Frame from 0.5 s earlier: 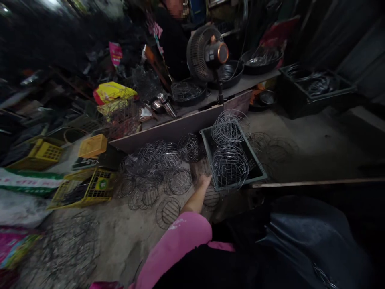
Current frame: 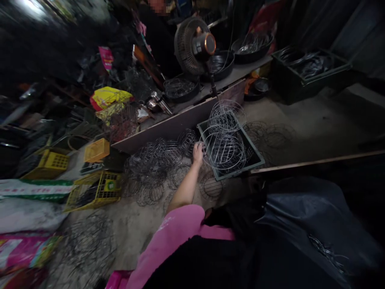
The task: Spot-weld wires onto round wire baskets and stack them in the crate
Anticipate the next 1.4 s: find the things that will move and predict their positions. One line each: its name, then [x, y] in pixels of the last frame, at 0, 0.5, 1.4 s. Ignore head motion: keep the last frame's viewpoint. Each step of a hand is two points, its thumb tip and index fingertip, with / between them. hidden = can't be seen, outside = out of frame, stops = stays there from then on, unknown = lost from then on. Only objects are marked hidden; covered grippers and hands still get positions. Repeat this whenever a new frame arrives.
round wire basket: [220, 150] [373, 228] outside
left hand: [200, 144]/[203, 143] [318, 183]/[316, 169] outside

